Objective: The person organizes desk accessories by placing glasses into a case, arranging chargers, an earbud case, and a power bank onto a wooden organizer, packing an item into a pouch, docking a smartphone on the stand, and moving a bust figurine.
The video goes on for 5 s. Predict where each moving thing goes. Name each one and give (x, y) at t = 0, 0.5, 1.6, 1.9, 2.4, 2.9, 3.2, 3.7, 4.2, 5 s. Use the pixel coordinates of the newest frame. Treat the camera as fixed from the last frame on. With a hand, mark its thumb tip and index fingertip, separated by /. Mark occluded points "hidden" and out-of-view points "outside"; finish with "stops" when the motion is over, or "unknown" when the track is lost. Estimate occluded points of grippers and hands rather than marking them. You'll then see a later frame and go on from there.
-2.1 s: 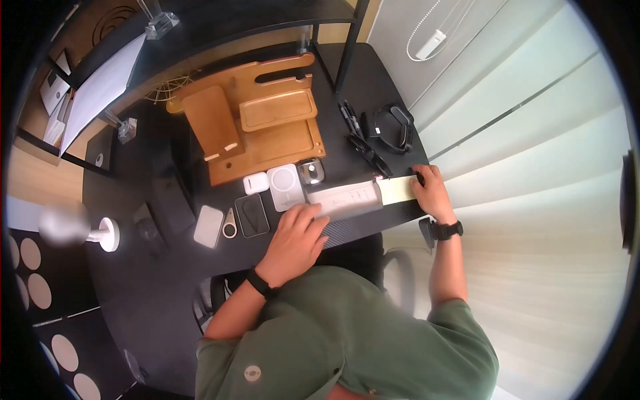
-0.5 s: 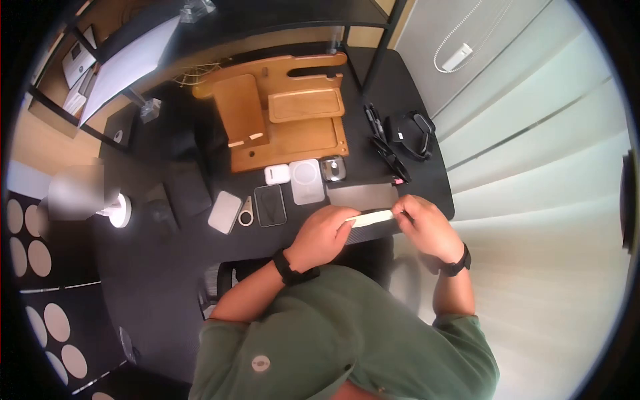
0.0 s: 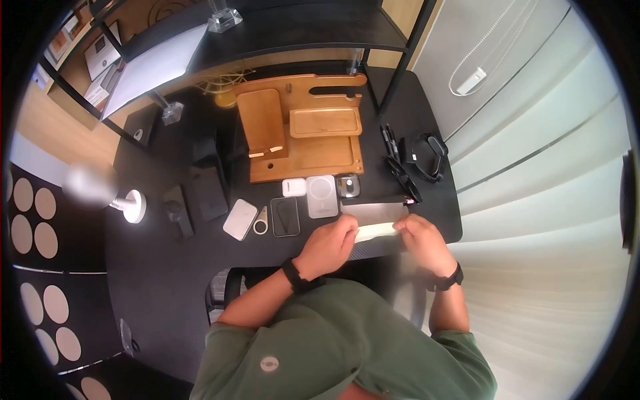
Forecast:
pale yellow cleaning cloth: (375, 232) (375, 223) (374, 215) (375, 213) (375, 211) (375, 210) (375, 211) (374, 213) (373, 214) (371, 217)
left hand: (356, 233)/(352, 226) (352, 225)/(352, 223) (353, 224)/(356, 219) (353, 224)/(354, 220) (355, 232)/(355, 223) (366, 240)/(367, 230) (365, 241)/(363, 232) (365, 242)/(364, 227) (362, 242)/(361, 227) (354, 247)/(357, 228)
right hand: (406, 231)/(399, 228) (398, 224)/(395, 219) (393, 228)/(392, 218) (384, 235)/(392, 226) (378, 239)/(386, 225) (376, 240)/(378, 227) (378, 239)/(380, 229) (375, 243)/(372, 219) (377, 248)/(384, 214) (412, 196)/(420, 183)

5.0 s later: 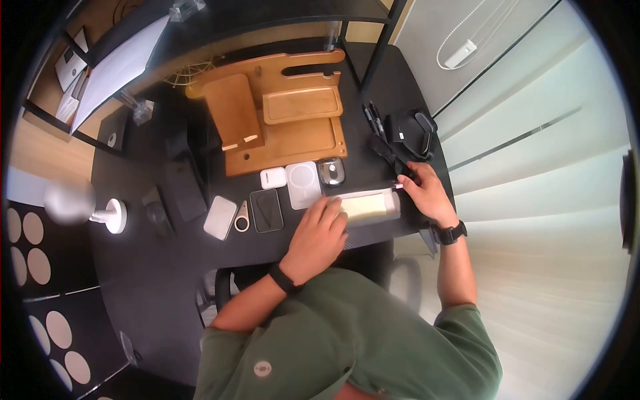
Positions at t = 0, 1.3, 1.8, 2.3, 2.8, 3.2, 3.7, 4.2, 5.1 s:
gray glasses case: (364, 206) (364, 206) (364, 206) (359, 208) (364, 208) (366, 208) (368, 208) (366, 205) (395, 202)
black sunglasses: (391, 158) (436, 203) (362, 207) (363, 208) (366, 208) (366, 208) (366, 208) hidden hidden
left hand: (343, 237)/(344, 217) (336, 237)/(337, 221) (332, 235)/(332, 211) (335, 237)/(337, 204) (337, 237)/(342, 204) (338, 235)/(342, 204) (345, 234)/(348, 196) (343, 229)/(346, 213) (331, 247)/(335, 227)
right hand: (401, 178)/(409, 163) (450, 218)/(455, 207) (390, 212)/(384, 201) (392, 206)/(383, 192) (394, 221)/(394, 191) (392, 224)/(394, 193) (389, 222)/(405, 173) (386, 225)/(394, 199) (412, 225)/(426, 208)

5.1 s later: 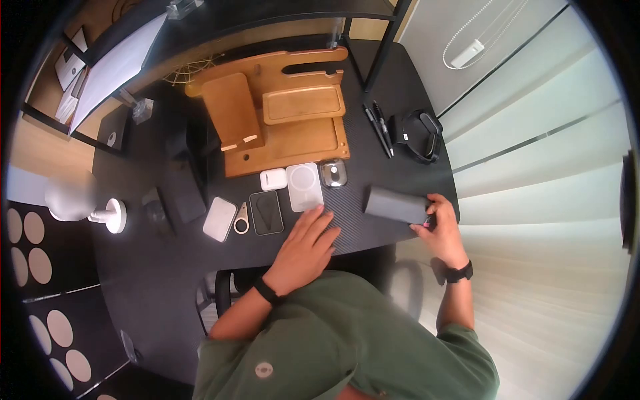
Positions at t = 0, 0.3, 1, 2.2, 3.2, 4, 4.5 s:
gray glasses case: (398, 206) (412, 195) (403, 194) stops
white magnetic power bank: (305, 186) (305, 186) (305, 186) (313, 207) (313, 207) (310, 202) (310, 202)
white ring-shaped tool: (241, 219) (241, 219) (241, 219) (241, 219) (241, 225) (262, 214) (266, 217)
left hand: (331, 251)/(336, 231) (312, 251)/(317, 239) (311, 249)/(315, 242) (279, 242)/(275, 223) (246, 244)/(244, 229) (251, 240)/(265, 215) (252, 242)/(266, 221)
right hand: (415, 229)/(429, 212) (424, 220)/(441, 205) (407, 214)/(422, 199) (326, 241)/(324, 221) (326, 238)/(325, 218) (326, 238)/(326, 218) (291, 245)/(278, 232)

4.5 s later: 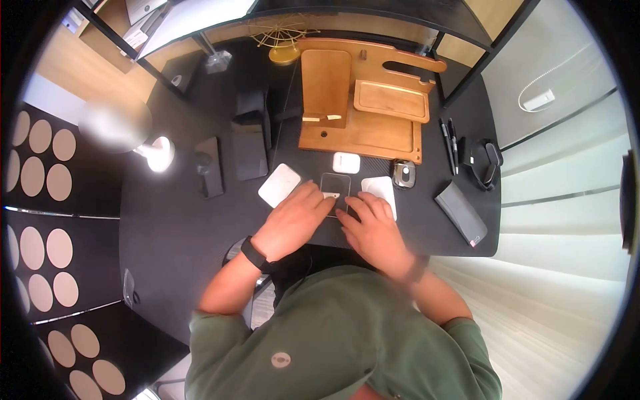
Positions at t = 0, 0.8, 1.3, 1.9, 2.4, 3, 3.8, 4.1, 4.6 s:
left hand: (311, 216)/(331, 199) (321, 201)/(335, 186) (336, 215)/(343, 193) (336, 226)/(338, 189) (337, 226)/(338, 191) (340, 227)/(341, 197) (339, 228)/(336, 198) (338, 227)/(336, 195) (297, 216)/(282, 185)

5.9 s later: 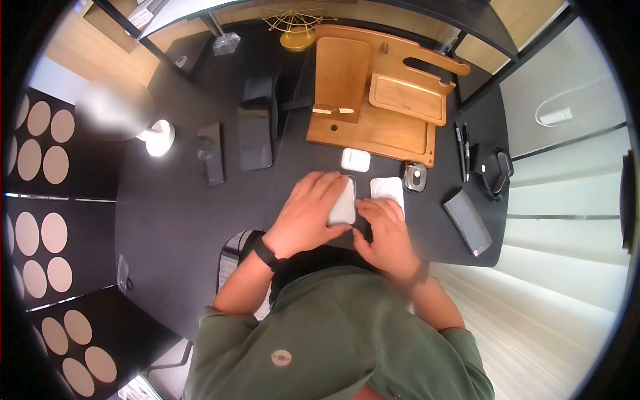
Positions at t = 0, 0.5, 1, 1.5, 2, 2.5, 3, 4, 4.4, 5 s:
white magnetic power bank: (387, 193) (387, 193) (387, 193) (387, 193) (386, 201) (393, 177) (379, 128) (375, 119) stops
right hand: (357, 231)/(358, 210) (358, 229)/(353, 211) (357, 230)/(353, 211) (359, 229)/(355, 213) (373, 225)/(388, 196) (394, 202)/(397, 178) (372, 149)/(381, 132) (370, 141)/(377, 121) (408, 191)/(419, 163) (408, 202)/(418, 172)

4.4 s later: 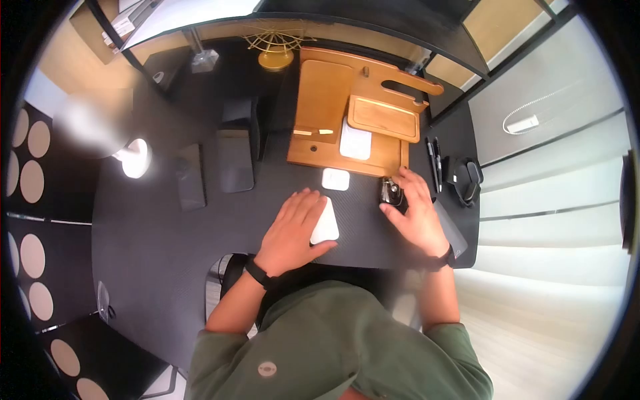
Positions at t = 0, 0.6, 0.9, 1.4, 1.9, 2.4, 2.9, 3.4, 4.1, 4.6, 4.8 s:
silver-white tin lid: (323, 222) (323, 222) (323, 222) (323, 222) (323, 222) (323, 222) (323, 222) (320, 220) (330, 220) (388, 124) (377, 111)
transparent black earbud case: (391, 192) (390, 196) (386, 193) (390, 158) (383, 151) stops
right hand: (387, 205)/(397, 178) (387, 215)/(396, 187) (385, 208)/(394, 186) (387, 172)/(396, 153) (385, 168)/(389, 143) (385, 167)/(389, 142) (380, 175)/(389, 148) (328, 250)/(323, 222) (337, 242)/(338, 220) (399, 145)/(399, 124) (392, 131)/(388, 115)

